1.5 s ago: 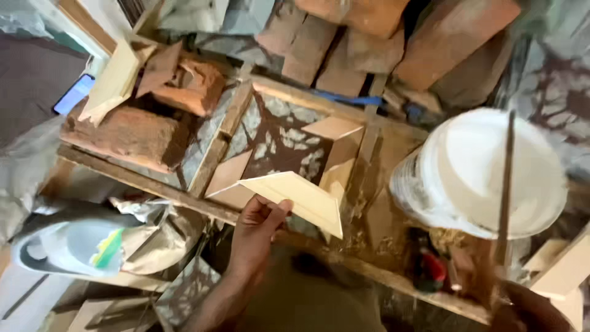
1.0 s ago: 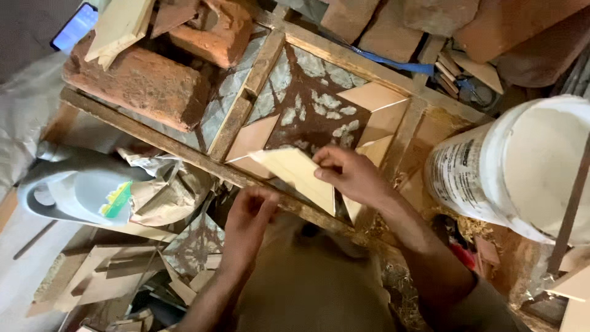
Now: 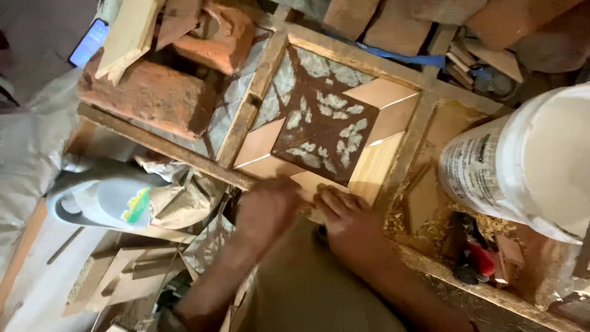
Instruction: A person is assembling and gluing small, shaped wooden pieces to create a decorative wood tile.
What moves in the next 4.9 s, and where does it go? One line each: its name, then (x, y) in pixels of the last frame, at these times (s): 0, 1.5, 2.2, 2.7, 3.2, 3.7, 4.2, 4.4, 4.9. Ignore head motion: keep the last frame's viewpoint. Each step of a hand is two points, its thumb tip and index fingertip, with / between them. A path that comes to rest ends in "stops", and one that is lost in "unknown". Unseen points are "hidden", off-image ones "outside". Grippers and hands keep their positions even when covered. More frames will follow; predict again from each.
light trapezoid wood piece: (312, 184) (314, 199) stops
light trapezoid wood piece: (127, 35) (127, 35) (127, 35) (146, 23) (318, 108) (335, 95) (330, 84) stops
left hand: (294, 195)/(294, 192) (366, 109)/(370, 88) (368, 80)/(364, 63) (146, 42)/(132, 12) (292, 107)/(307, 86) (318, 98)/(332, 81) (319, 86)/(321, 70) (312, 92)/(312, 65) (314, 95)/(309, 68)
right hand: (324, 216)/(319, 201) (382, 144)/(385, 127) (359, 175)/(365, 156) unknown

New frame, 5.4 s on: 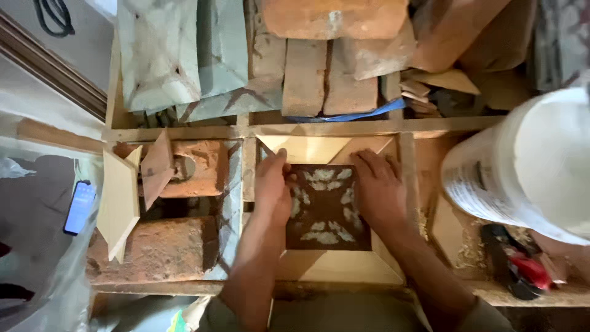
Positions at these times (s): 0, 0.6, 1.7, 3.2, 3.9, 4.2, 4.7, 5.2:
light trapezoid wood piece: (304, 149) (384, 246) (461, 325) outside outside outside outside outside
red and black hand plane: (516, 263) (516, 263) outside outside (523, 311) (524, 278) stops
left hand: (281, 153)/(276, 155) (342, 255)/(322, 246) (455, 317)/(442, 294) outside outside outside outside outside
right hand: (360, 173)/(354, 155) (413, 268)/(416, 267) outside outside outside (533, 311)/(540, 308) outside outside

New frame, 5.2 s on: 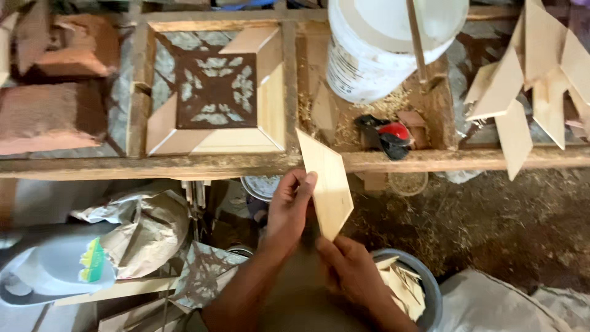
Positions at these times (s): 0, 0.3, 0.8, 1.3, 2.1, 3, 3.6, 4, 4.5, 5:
light trapezoid wood piece: (328, 186) (317, 172) (239, 114) (199, 45) (187, 27) (193, 27) (313, 194) (357, 231) (366, 215) (366, 210)
red and black hand plane: (385, 136) (385, 136) (385, 136) (385, 136) (385, 136) (385, 136) (385, 136) (379, 129) (415, 219) (386, 184)
left hand: (312, 177)/(312, 189) (295, 171)/(304, 165) (179, 109)/(190, 112) (166, 55)/(169, 54) (162, 44)/(165, 45) (176, 41)/(166, 45) (308, 203)/(303, 178) (352, 211)/(362, 214) (354, 191)/(359, 188) (355, 192)/(370, 196)
right hand: (321, 242)/(330, 258) (342, 224)/(344, 207) (282, 109)/(281, 121) (236, 44)/(245, 55) (241, 57)/(241, 42) (259, 108)/(261, 98) (321, 191)/(332, 192) (376, 136)/(382, 119) (403, 232)/(419, 220) (376, 216)/(388, 210)

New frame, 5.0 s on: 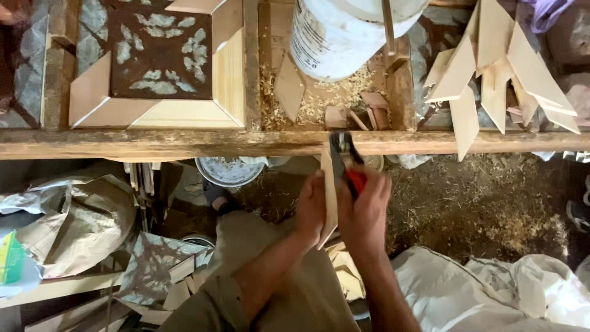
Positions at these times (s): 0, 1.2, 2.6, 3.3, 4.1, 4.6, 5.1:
light trapezoid wood piece: (328, 196) (327, 210) (235, 48) (235, 44) (262, 18) (277, 26) (282, 15)
long thin glue stick: (388, 26) (388, 26) (388, 26) outside (412, 64) (395, 26) (372, 19)
red and black hand plane: (348, 168) (381, 111) stops
left hand: (317, 177)/(332, 181) (314, 197)/(316, 198) (192, 51)/(213, 48) (190, 33)/(207, 35) (210, 10)/(235, 24) (225, 28)/(242, 35) (234, 22)/(246, 31)
right hand: (339, 200)/(351, 194) (373, 125)/(390, 112) outside outside (427, 55)/(418, 64) (419, 31)/(406, 34) (375, 29)/(370, 46)

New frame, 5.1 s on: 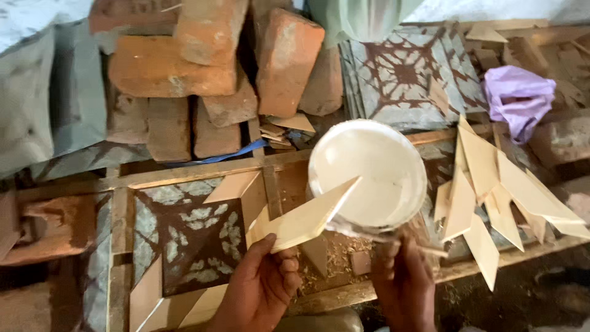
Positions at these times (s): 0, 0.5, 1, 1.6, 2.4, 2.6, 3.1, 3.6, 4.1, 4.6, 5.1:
light trapezoid wood piece: (307, 219) (270, 209) (174, 202) (193, 192) (175, 190) stops
light trapezoid wood piece: outside outside outside outside outside outside outside (97, 233) (143, 218) stops
long thin glue stick: (387, 241) (450, 223) (408, 187) stops
left hand: (271, 236)/(281, 243) (245, 225)/(265, 214) (153, 217)/(164, 227) (168, 202)/(169, 220) (157, 219)/(142, 202) outside outside (94, 267)/(73, 254) (154, 266)/(136, 244) (141, 261)/(134, 243) (150, 273)/(132, 251)
right hand: (390, 241)/(389, 251) (417, 219)/(438, 208) (388, 267)/(386, 247) (293, 255)/(291, 245) (225, 214)/(213, 198) (245, 239)/(240, 223) (197, 272)/(187, 263) (139, 259)/(147, 246) (144, 232)/(162, 224) (151, 235)/(168, 229) (167, 248)/(166, 246)

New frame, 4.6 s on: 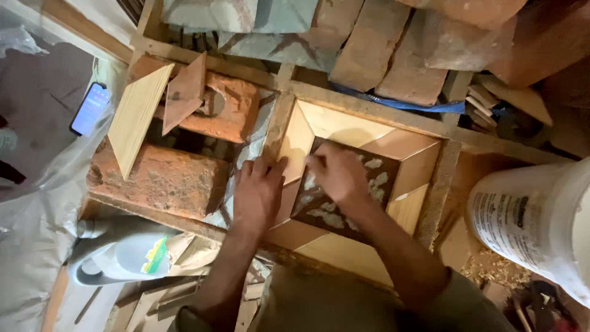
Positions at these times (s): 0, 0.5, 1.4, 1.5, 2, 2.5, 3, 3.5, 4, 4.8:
light trapezoid wood piece: (297, 141) (298, 140) (289, 148) (289, 153) (285, 153) (284, 153) (297, 165) (373, 240) (447, 264) (548, 273)
left hand: (281, 180)/(283, 161) (287, 197)/(279, 169) (269, 206)/(273, 181) (257, 210)/(265, 190) (278, 248)/(280, 219) (279, 247)/(280, 212) (255, 244)/(278, 230) (373, 256)/(379, 245) (441, 259)/(445, 249) (535, 268)/(536, 238)
right hand: (303, 162)/(314, 161) (318, 187)/(310, 179) (315, 181)/(315, 166) (318, 171)/(319, 157) (304, 167)/(313, 154) (296, 160)/(301, 159) (310, 178)/(309, 186) (417, 293)/(424, 291) outside outside

